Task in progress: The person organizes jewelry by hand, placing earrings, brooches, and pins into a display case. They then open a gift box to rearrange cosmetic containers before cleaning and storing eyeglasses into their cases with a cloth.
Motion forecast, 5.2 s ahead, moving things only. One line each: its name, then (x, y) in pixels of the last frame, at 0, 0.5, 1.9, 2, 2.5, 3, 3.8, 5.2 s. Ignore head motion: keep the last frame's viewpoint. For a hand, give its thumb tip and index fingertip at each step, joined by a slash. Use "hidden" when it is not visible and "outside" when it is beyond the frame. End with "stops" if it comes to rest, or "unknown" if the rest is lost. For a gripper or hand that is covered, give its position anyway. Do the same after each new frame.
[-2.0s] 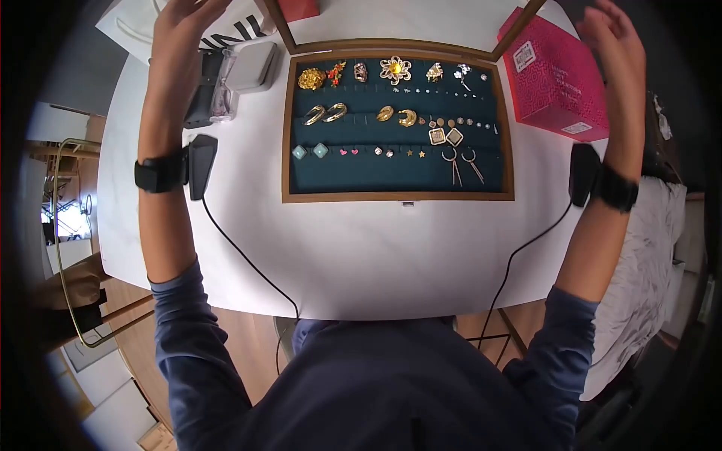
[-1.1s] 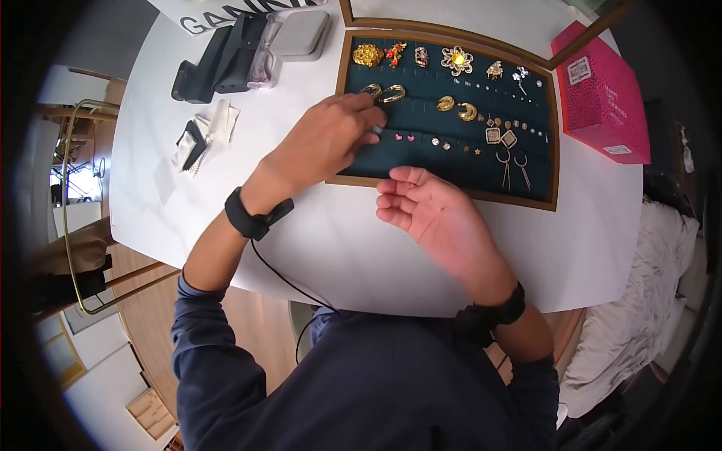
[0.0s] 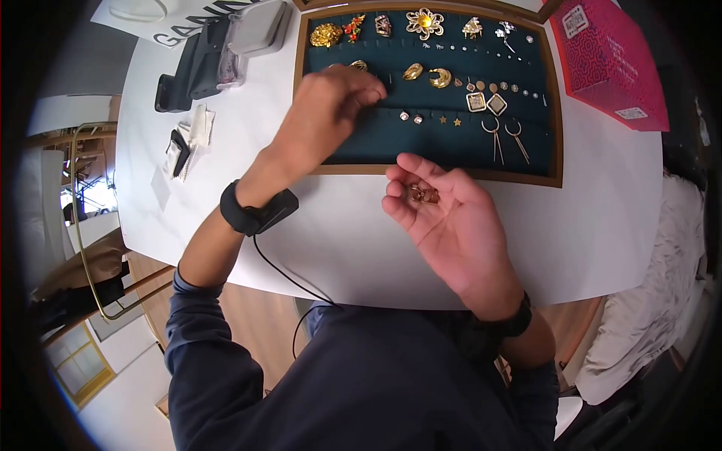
hoop earring with dangling bars: (494, 136) (494, 136) (494, 136) (494, 136) (494, 136) (517, 135) (516, 213) hidden
left hand: (369, 98)/(378, 90) (409, 129)/(419, 102) (461, 123)/(468, 107) (461, 123)/(467, 107) (498, 162)/(519, 136) (501, 124)/(517, 115) (520, 124)/(531, 118) (542, 127)/(540, 118)
right hand: (437, 169)/(404, 161) (461, 175)/(431, 164) (508, 191)/(485, 176) (508, 192)/(483, 176) (524, 181)/(503, 162) (540, 202)/(523, 183) (546, 202)/(529, 182) (538, 225)/(533, 219)

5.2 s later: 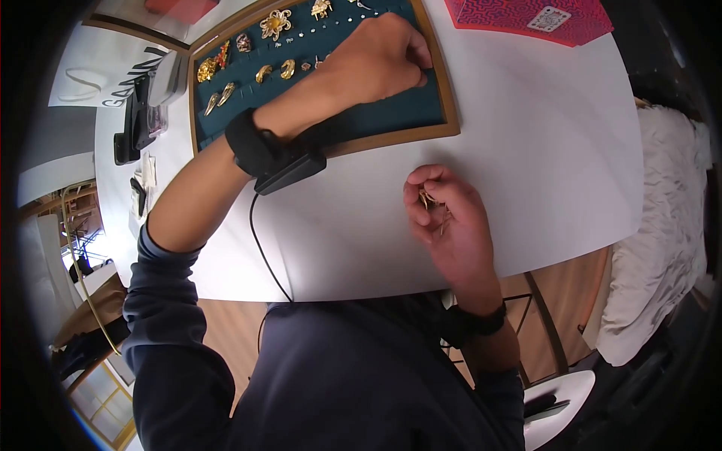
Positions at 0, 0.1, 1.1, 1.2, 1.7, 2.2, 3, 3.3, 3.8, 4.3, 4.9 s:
slim gold oval hoop earring: (211, 104) (211, 104) (211, 104) (209, 104) (221, 71) (294, 125) (284, 122) (285, 125) (290, 113) (292, 117) (297, 122)
slim gold oval hoop earring: (226, 94) (226, 94) (226, 94) (226, 94) (220, 84) (290, 127) (280, 125) (282, 128) (287, 116) (289, 118) (294, 123)
left hand: (417, 72)/(417, 64) (416, 66)/(417, 51) (194, 121)/(189, 109) (198, 117)/(195, 106) (206, 90)/(201, 81) (236, 86)/(238, 79) (225, 108)/(228, 92) (245, 88)/(244, 74) (247, 77)/(249, 57) (262, 73)/(265, 56) (254, 78)/(271, 56)
right hand: (430, 185)/(416, 180) (415, 194)/(402, 190) (427, 202)/(405, 173) (423, 198)/(404, 161) (232, 111)/(235, 108) (281, 106)/(266, 104) (276, 101)/(258, 98) (279, 105)/(261, 101) (281, 93)/(267, 90) (286, 94)/(268, 91) (294, 97)/(268, 98)

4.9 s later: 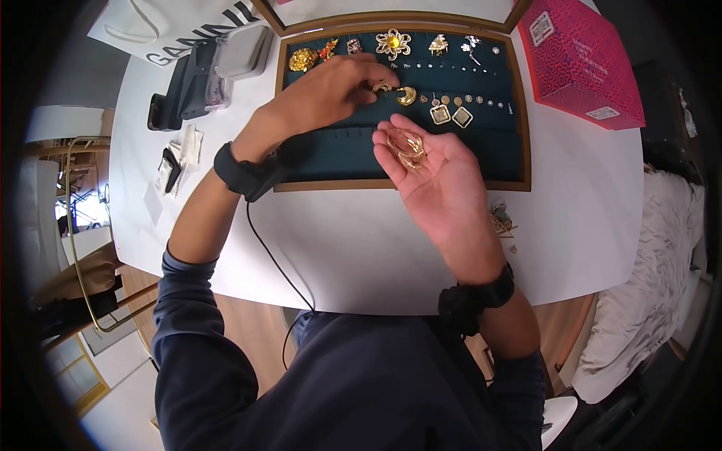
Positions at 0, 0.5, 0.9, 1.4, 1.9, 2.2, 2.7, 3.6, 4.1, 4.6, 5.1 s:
slim gold oval hoop earring: (408, 150) (411, 149) (410, 151) (432, 150) hidden hidden hidden hidden hidden hidden hidden
slim gold oval hoop earring: (412, 152) (415, 152) (413, 153) (434, 153) hidden hidden hidden hidden hidden hidden hidden
chunky gold crescent earring: (382, 87) (374, 76) (377, 60) (439, 173) (459, 174) (471, 182) (485, 179) (500, 153) (509, 159) hidden hidden
chunky gold crescent earring: (406, 96) (406, 96) (406, 96) (406, 95) (472, 169) (484, 177) (498, 173) (510, 147) (518, 154) hidden hidden
square drop earring: (440, 114) (440, 114) (440, 114) (440, 114) (440, 114) (440, 114) (440, 113) (503, 148) (512, 157) (530, 173) (531, 178)
square drop earring: (463, 117) (463, 117) (463, 117) (463, 117) (463, 117) (463, 117) (463, 117) (485, 110) (500, 106) (520, 160) (520, 166)
left hand: (371, 92)/(395, 78) (369, 85)/(377, 68) (372, 68)/(387, 49) (404, 101)/(415, 80) (438, 115)/(447, 75) (416, 75)/(423, 64) (438, 97)/(438, 84) (507, 107)/(506, 88) (499, 91)/(504, 85) (472, 105)/(477, 91) (479, 94)/(477, 84)
right hand: (427, 131)/(395, 120) (433, 132)/(399, 120) (432, 133)/(398, 121) (453, 139)/(425, 124) (479, 140)/(452, 122) (491, 149)/(465, 132) (508, 150)/(483, 128) (517, 127)/(498, 108) (526, 133)/(507, 112) (541, 145)/(525, 121) (543, 151)/(526, 128)

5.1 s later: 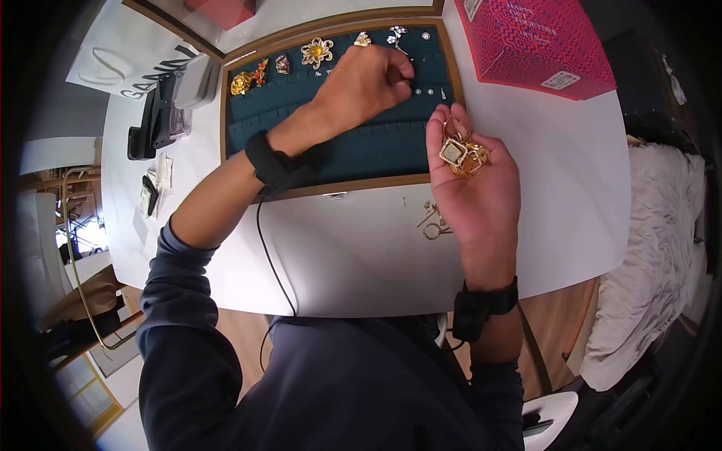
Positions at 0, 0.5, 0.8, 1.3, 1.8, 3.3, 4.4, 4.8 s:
square drop earring: (469, 163) (462, 163) (458, 164) (448, 171) (453, 182) (459, 187) (490, 188) (518, 189)
square drop earring: (453, 152) (444, 154) (441, 155) (429, 163) (434, 173) (441, 180) (474, 178) (505, 178)
left hand: (403, 84)/(402, 74) (402, 89)/(406, 80) (399, 81)/(398, 74) (416, 101)/(428, 74) (427, 87)/(431, 79) (395, 78)/(403, 76) (431, 57)/(436, 51) (534, 128)/(533, 123)
right hand: (476, 131)/(454, 110) (470, 133)/(446, 112) (465, 133)/(440, 111) (456, 139)/(430, 119) (462, 149)/(437, 127) (466, 158)/(441, 134) (500, 159)/(478, 132) (529, 167)/(514, 143)

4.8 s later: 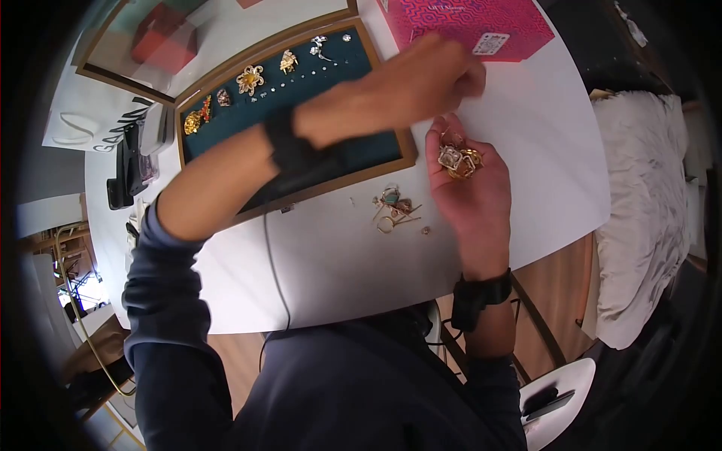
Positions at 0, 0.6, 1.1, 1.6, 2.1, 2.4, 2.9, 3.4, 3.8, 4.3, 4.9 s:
gold rose brooch: (192, 122) (192, 122) (192, 122) (192, 122) (192, 122) (192, 122) (178, 117) (163, 111) (185, 91) (217, 65) (264, 36)
red and gold brooch: (205, 109) (205, 109) (205, 109) (205, 109) (205, 109) (205, 109) (205, 109) (205, 109) (202, 104) (198, 97) (197, 61)
ornate silver and pink jewel: (223, 98) (223, 98) (223, 98) (223, 98) (223, 98) (223, 98) (222, 97) (252, 37) hidden hidden hidden
flower brooch with yellow gem: (250, 79) (250, 79) (250, 79) (250, 79) (250, 79) (250, 79) (250, 79) (250, 79) (245, 79) (298, 9) (362, 6)
small gold piano brooch: (288, 61) (288, 61) (288, 61) (288, 61) (288, 61) (288, 61) (288, 61) (288, 61) (288, 61) (288, 61) (285, 35)
left hand: (463, 98)/(462, 94) (384, 253)/(401, 242) (250, 271)/(258, 232) (264, 300)/(267, 287) (309, 309)/(301, 276) (303, 302)/(295, 275) (188, 117)/(192, 98) (168, 109)/(175, 103) (209, 102)/(197, 97) (206, 70)/(214, 67) (282, 31)/(277, 38)
right hand: (471, 139)/(451, 119) (398, 210)/(383, 194) (313, 236)/(295, 214) (321, 239)/(313, 197) (334, 286)/(319, 252) (323, 280)/(305, 256) (219, 103)/(214, 84) (226, 34)/(229, 41) (244, 88)/(252, 60) outside outside

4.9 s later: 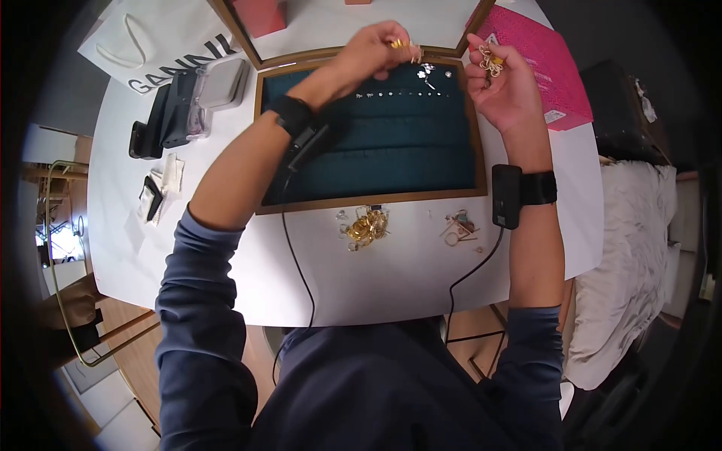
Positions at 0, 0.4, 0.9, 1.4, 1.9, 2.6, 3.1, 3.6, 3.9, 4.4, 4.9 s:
gold rose brooch: (397, 45) (367, 23) (305, 38) (247, 61) (239, 153) (244, 235) (244, 231) stops
red and gold brooch: (347, 37) (377, 12) hidden hidden hidden hidden hidden hidden hidden hidden hidden
flower brooch with yellow gem: (491, 63) (492, 74) hidden hidden hidden hidden (281, 239) (272, 235) stops
silver flower sprig brooch: (426, 76) (426, 76) (423, 85) hidden hidden (249, 217) hidden hidden hidden hidden hidden
left hand: (415, 50)/(406, 53) outside (419, 80)/(425, 75) (275, 70)/(276, 79) (254, 239)/(247, 238) (267, 269)/(231, 206) (261, 263)/(233, 201) (268, 141)/(263, 116) (363, 93)/(362, 85) (372, 91)/(369, 79) (393, 80)/(389, 68)
right hand: (491, 45)/(470, 42) (486, 43)/(470, 39) (455, 72)/(460, 63) (449, 69)/(451, 63) (287, 252)/(284, 251) (278, 260)/(254, 241) (315, 294)/(290, 271) (404, 123)/(383, 113) (419, 97)/(399, 90) (419, 95)/(403, 90) (435, 90)/(419, 82)

